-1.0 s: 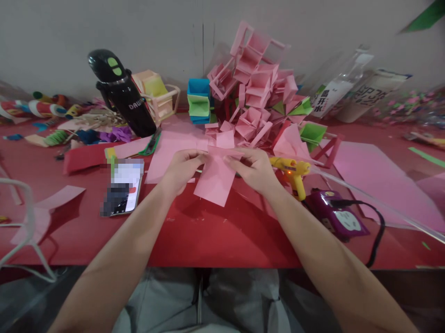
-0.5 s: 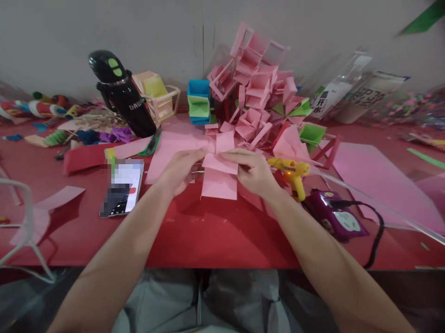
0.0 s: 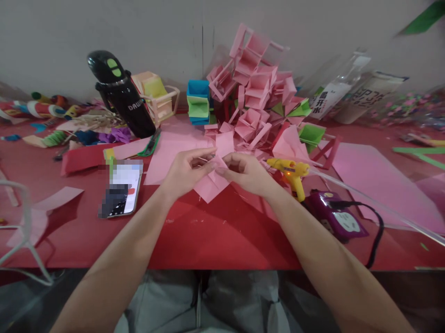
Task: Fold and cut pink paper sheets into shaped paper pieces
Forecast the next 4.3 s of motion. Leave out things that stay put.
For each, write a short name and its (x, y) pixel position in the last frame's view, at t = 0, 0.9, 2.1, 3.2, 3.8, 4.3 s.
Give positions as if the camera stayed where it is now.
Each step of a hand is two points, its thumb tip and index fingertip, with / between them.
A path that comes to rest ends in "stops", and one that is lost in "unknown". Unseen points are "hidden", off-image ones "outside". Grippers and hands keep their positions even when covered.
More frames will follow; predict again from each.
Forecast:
folded pink paper sheet: (212, 177) (213, 172) (214, 171) (228, 165) (218, 164) (212, 166)
left hand: (218, 164)/(218, 151) (216, 162)/(216, 158) (217, 160)/(215, 157) (215, 156)/(219, 159) (212, 159)/(207, 149) (214, 155)/(210, 149)
right hand: (216, 172)/(220, 170) (218, 169)/(218, 165) (222, 159)/(225, 163) (225, 157)/(230, 161) (228, 154)/(225, 154) (219, 162)/(221, 163)

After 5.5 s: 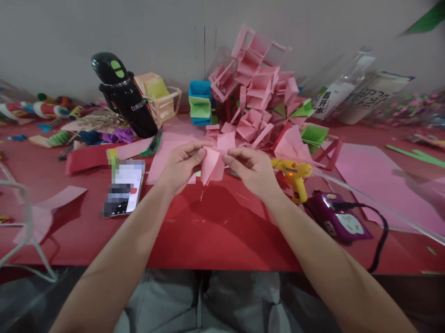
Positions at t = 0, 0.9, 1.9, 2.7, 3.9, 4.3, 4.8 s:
folded pink paper sheet: (213, 165) (212, 168) (214, 176) (215, 186) (212, 167) (217, 171) (218, 172)
left hand: (209, 150)/(213, 146) (216, 159)/(214, 151) (217, 162)/(215, 163) (221, 165)/(218, 170) (214, 159)/(207, 167) (216, 155)/(211, 171) (219, 167)/(221, 165)
right hand: (223, 159)/(224, 159) (220, 160)/(230, 169) (219, 163)/(230, 174) (217, 168)/(225, 178) (214, 186)/(213, 151) (219, 167)/(220, 171) (220, 165)/(224, 162)

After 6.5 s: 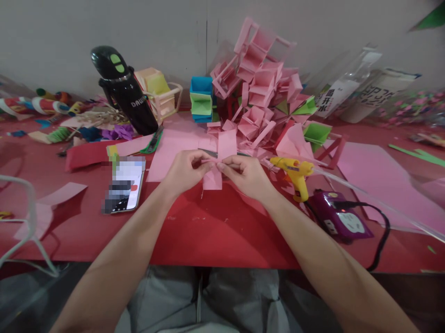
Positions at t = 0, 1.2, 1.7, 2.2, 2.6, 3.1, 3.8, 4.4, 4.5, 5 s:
folded pink paper sheet: (213, 176) (219, 163) (218, 163) (216, 168) (218, 169) (216, 172) (222, 162) stops
left hand: (216, 164)/(215, 166) (218, 161)/(218, 160) (220, 161)/(221, 154) (220, 161)/(217, 159) (217, 160)/(213, 162) (213, 154)/(207, 164) (223, 159)/(212, 171) (219, 162)/(213, 170) (218, 162)/(217, 156) (229, 172)/(228, 153)
right hand: (216, 167)/(217, 171) (231, 160)/(224, 159) (231, 162)/(221, 159) (228, 160)/(223, 164) (230, 159)/(226, 164) (227, 160)/(227, 169) (234, 152)/(236, 164) (234, 148)/(238, 161) (233, 148)/(237, 161) (229, 151)/(230, 156)

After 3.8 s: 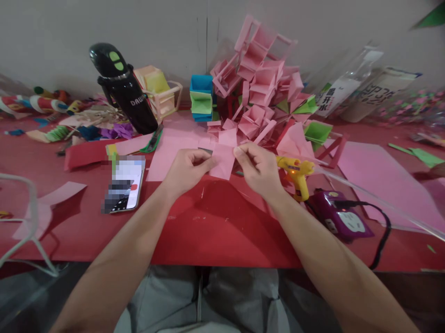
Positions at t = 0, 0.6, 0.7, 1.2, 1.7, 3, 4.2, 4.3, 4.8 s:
folded pink paper sheet: (222, 161) (223, 159) (223, 159) (223, 161) (216, 159) (223, 169) (218, 168) (218, 168) (214, 164)
left hand: (224, 158)/(212, 170) (219, 161)/(214, 169) (218, 162)/(217, 155) (230, 171)/(228, 152) (219, 163)/(222, 149) (220, 164)/(219, 158) (214, 160)/(215, 154) (214, 156)/(214, 152) (211, 147)/(209, 147)
right hand: (235, 151)/(237, 163) (235, 147)/(239, 160) (234, 147)/(237, 160) (229, 150)/(230, 155) (214, 172)/(219, 148) (240, 148)/(236, 150) (226, 158)/(227, 160) (225, 158)/(227, 161) (218, 168)/(224, 172)

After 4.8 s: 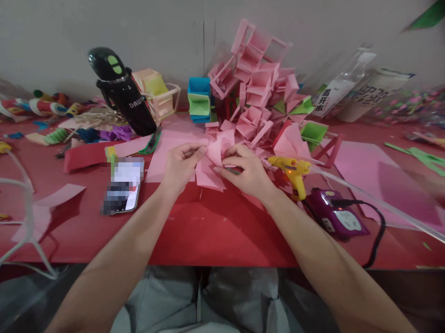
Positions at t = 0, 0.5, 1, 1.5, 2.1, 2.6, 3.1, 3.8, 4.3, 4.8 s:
folded pink paper sheet: (211, 165) (210, 163) (210, 163) (212, 164) (209, 160) (214, 157) (210, 161) (214, 154) (214, 160) (216, 161)
left hand: (209, 148)/(207, 148) (202, 145)/(202, 144) (204, 145)/(202, 144) (206, 147)/(208, 143) (200, 146)/(203, 141) (209, 153)/(206, 144) (209, 149)/(204, 147) (210, 148)/(206, 147) (215, 156)/(209, 147) (214, 153)/(210, 148)
right hand: (215, 169)/(222, 173) (218, 165)/(223, 157) (221, 156)/(225, 162) (222, 156)/(229, 164) (218, 167)/(222, 159) (220, 170)/(224, 159) (219, 161)/(221, 159) (217, 163)/(223, 149) (222, 156)/(222, 153) (216, 168)/(224, 156)

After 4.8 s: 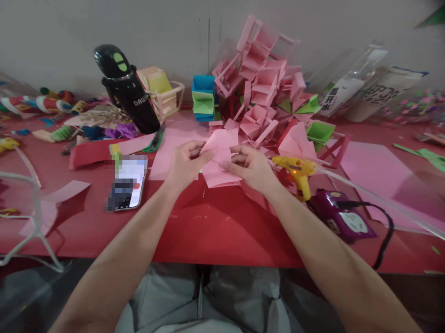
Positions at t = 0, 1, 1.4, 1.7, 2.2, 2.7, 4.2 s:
folded pink paper sheet: (220, 160) (222, 158) (226, 152) (226, 149) (222, 152) (223, 165) (219, 183)
left hand: (218, 152)/(214, 147) (213, 155)/(213, 141) (214, 155)/(218, 152) (212, 154)/(220, 155) (214, 151)/(209, 137) (218, 158)/(218, 150) (220, 173)/(216, 181)
right hand: (220, 167)/(227, 155) (231, 158)/(232, 159) (240, 152)/(234, 151) (244, 142)/(239, 144) (228, 154)/(237, 147) (227, 157)/(227, 156) (220, 171)/(224, 173)

